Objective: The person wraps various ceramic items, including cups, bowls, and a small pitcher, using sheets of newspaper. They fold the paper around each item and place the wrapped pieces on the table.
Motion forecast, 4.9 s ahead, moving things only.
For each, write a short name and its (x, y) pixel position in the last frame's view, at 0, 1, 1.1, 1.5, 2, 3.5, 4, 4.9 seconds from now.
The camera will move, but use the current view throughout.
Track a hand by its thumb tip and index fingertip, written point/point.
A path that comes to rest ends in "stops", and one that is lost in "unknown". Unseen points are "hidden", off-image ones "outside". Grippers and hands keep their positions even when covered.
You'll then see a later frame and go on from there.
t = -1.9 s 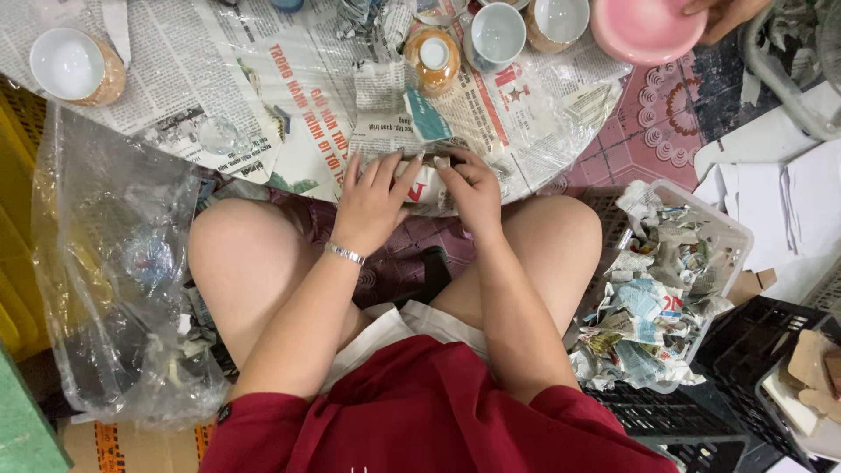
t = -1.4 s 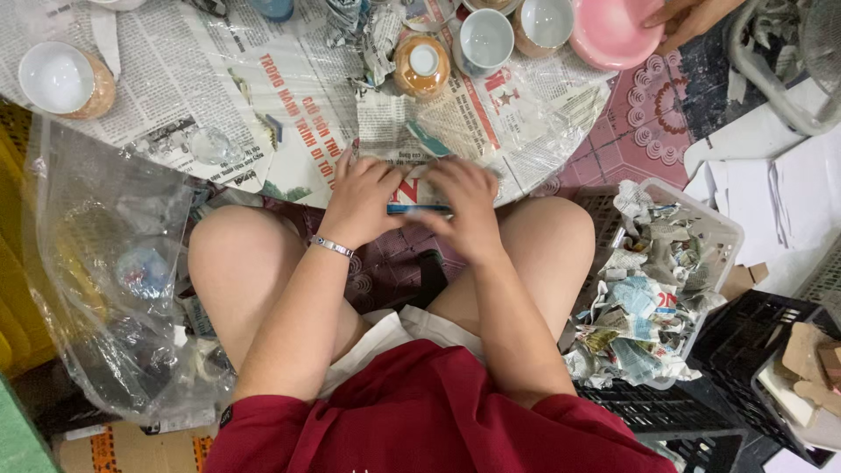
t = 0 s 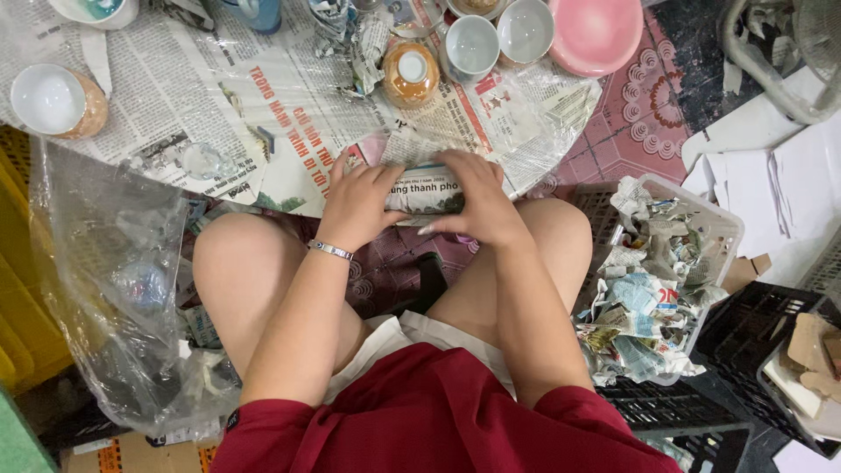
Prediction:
newspaper-wrapped cylindrical item: (420, 193) (427, 188) (428, 186) (425, 201) (398, 204) (404, 187) (406, 194) (422, 218)
left hand: (402, 218)/(401, 167) (401, 215)/(410, 158) (402, 216)/(409, 159) (403, 196)/(417, 172) (413, 241)/(399, 196) (402, 195)/(380, 166) (412, 206)/(391, 173) (423, 247)/(415, 204)
right hand: (433, 230)/(439, 162) (431, 218)/(441, 165) (430, 213)/(444, 161) (442, 189)/(443, 172) (462, 180)/(452, 144) (374, 234)/(379, 212) (403, 202)/(419, 200) (407, 240)/(436, 239)

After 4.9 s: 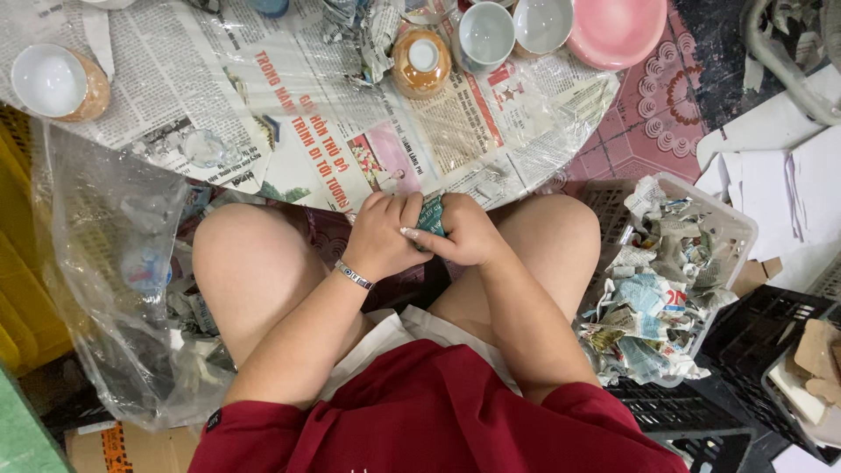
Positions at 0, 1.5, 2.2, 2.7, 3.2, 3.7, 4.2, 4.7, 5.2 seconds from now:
newspaper-wrapped cylindrical item: (426, 215) (406, 198) (410, 202) (416, 196) (416, 202) (419, 207) (419, 175) (400, 176) (378, 173)
left hand: (426, 245)/(420, 200) (433, 214)/(402, 182) (437, 225)/(406, 194) (410, 211)/(396, 178) (430, 222)/(400, 180) (402, 211)/(402, 187) (422, 225)/(397, 163) (390, 195)/(394, 165) (403, 196)/(375, 151)
right hand: (411, 237)/(440, 237) (418, 203)/(421, 194) (423, 190)/(435, 208) (408, 199)/(423, 171) (419, 187)/(421, 158) (414, 197)/(416, 174) (457, 175)/(466, 157) (418, 205)/(437, 180) (421, 184)/(412, 149)

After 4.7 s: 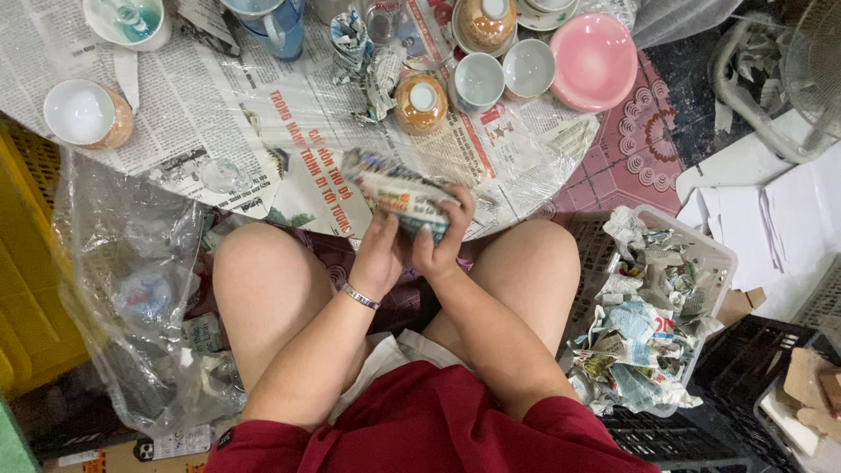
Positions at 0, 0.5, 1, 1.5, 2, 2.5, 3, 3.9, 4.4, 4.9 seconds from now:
newspaper-wrapped cylindrical item: (405, 196) (384, 193) (397, 200) (402, 201) (399, 202) (398, 204) (403, 201) (391, 206) (394, 208) (398, 205)
left hand: (395, 214)/(398, 187) (407, 215)/(382, 173) (416, 224)/(396, 182) (417, 224)/(393, 180) (417, 227)/(369, 164) (413, 227)/(399, 179) (417, 224)/(400, 183) (405, 216)/(392, 184) (404, 219)/(396, 193) (410, 219)/(393, 185)
right hand: (421, 222)/(439, 199) (424, 203)/(416, 172) (400, 227)/(401, 188) (403, 207)/(403, 162) (405, 201)/(399, 172) (413, 194)/(426, 156) (327, 243)/(317, 214) (375, 203)/(378, 179) (380, 203)/(383, 189) (380, 213)/(392, 183)

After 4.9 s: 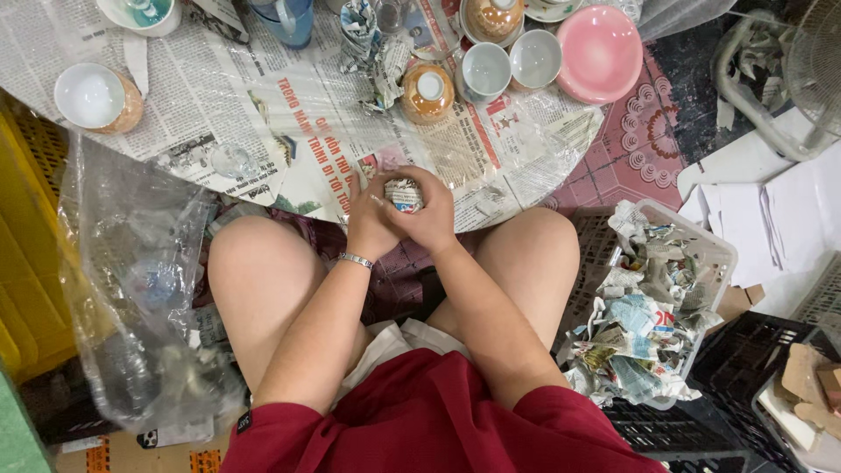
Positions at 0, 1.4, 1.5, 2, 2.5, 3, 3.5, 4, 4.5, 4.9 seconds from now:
newspaper-wrapped cylindrical item: (403, 196) (408, 196) (408, 198) (407, 201) (409, 197) (410, 197) (413, 198) (413, 200) (412, 198) (435, 194)
left hand: (415, 210)/(398, 175) (414, 206)/(406, 179) (415, 206)/(403, 180) (414, 204)/(403, 184) (417, 203)/(389, 163) (415, 210)/(407, 170) (413, 211)/(412, 175) (414, 213)/(406, 183) (420, 207)/(405, 176) (411, 212)/(378, 151)
right hand: (386, 203)/(398, 173) (386, 202)/(394, 174) (386, 200)/(396, 186) (385, 202)/(390, 181) (385, 207)/(385, 192) (387, 207)/(391, 188) (382, 210)/(422, 152) (386, 208)/(397, 180) (391, 209)/(398, 188) (449, 177)/(460, 164)

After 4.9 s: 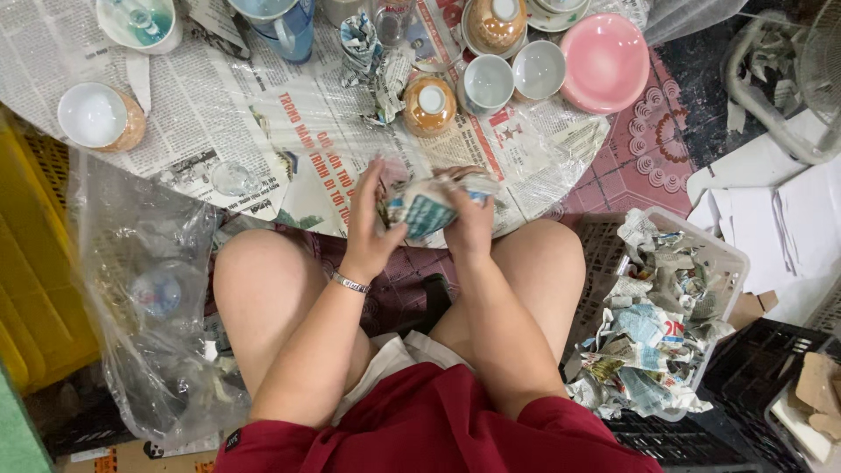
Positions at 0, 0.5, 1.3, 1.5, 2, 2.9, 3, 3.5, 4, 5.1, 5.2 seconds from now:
newspaper-wrapped cylindrical item: (434, 205) (443, 199) (389, 204) (365, 195) (357, 197) (395, 204) (396, 199) (339, 118) (339, 98) stops
left hand: (409, 223)/(376, 162) (415, 218)/(410, 206) (351, 194)/(358, 183) (339, 194)/(344, 195) (385, 206)/(359, 225) (413, 229)/(402, 209) (412, 223)/(397, 197) (354, 181)/(316, 154) (355, 176)/(326, 153) (359, 192)/(353, 177) (380, 204)/(383, 191)
right hand: (448, 187)/(459, 174) (462, 179)/(474, 170) (433, 218)/(425, 157) (438, 195)/(444, 151) (393, 231)/(391, 184) (387, 232)/(404, 179) (387, 209)/(403, 164) (320, 137)/(357, 118) (310, 94)/(358, 100) (391, 176)/(396, 134) (413, 170)/(414, 131)

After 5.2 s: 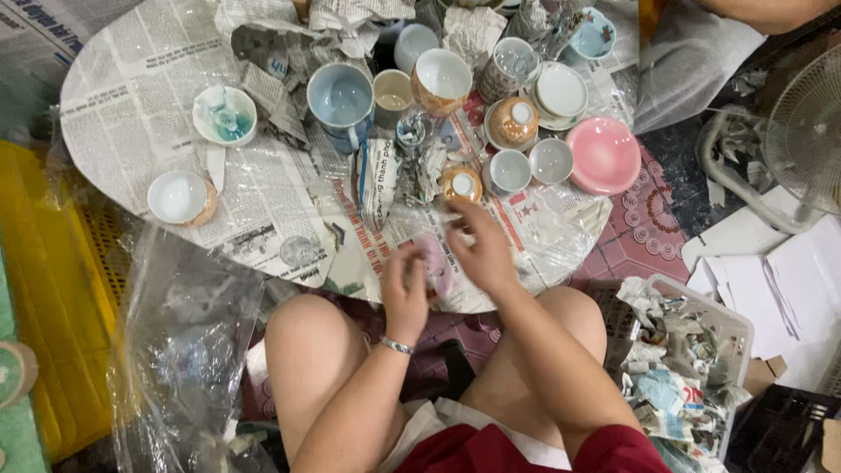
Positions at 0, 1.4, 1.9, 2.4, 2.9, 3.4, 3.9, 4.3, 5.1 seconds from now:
crumpled gray newspaper sheet: hidden hidden outside outside (460, 238) (453, 243) (431, 258) (417, 252) (399, 282)
left hand: (419, 261)/(420, 250) (458, 272)/(459, 257) (460, 272)/(465, 260) (464, 271)/(464, 255) (464, 267)/(443, 229) (446, 252)/(428, 261) (407, 247)/(412, 226) (440, 248)/(433, 247) (477, 318)/(462, 321)
right hand: (449, 231)/(449, 199) (450, 12)/outside (453, 9)/(448, 5) outside (476, 272)/(479, 269) (452, 271)/(455, 235) (493, 213)/(500, 194) (459, 271)/(462, 239) (464, 256)/(466, 224)

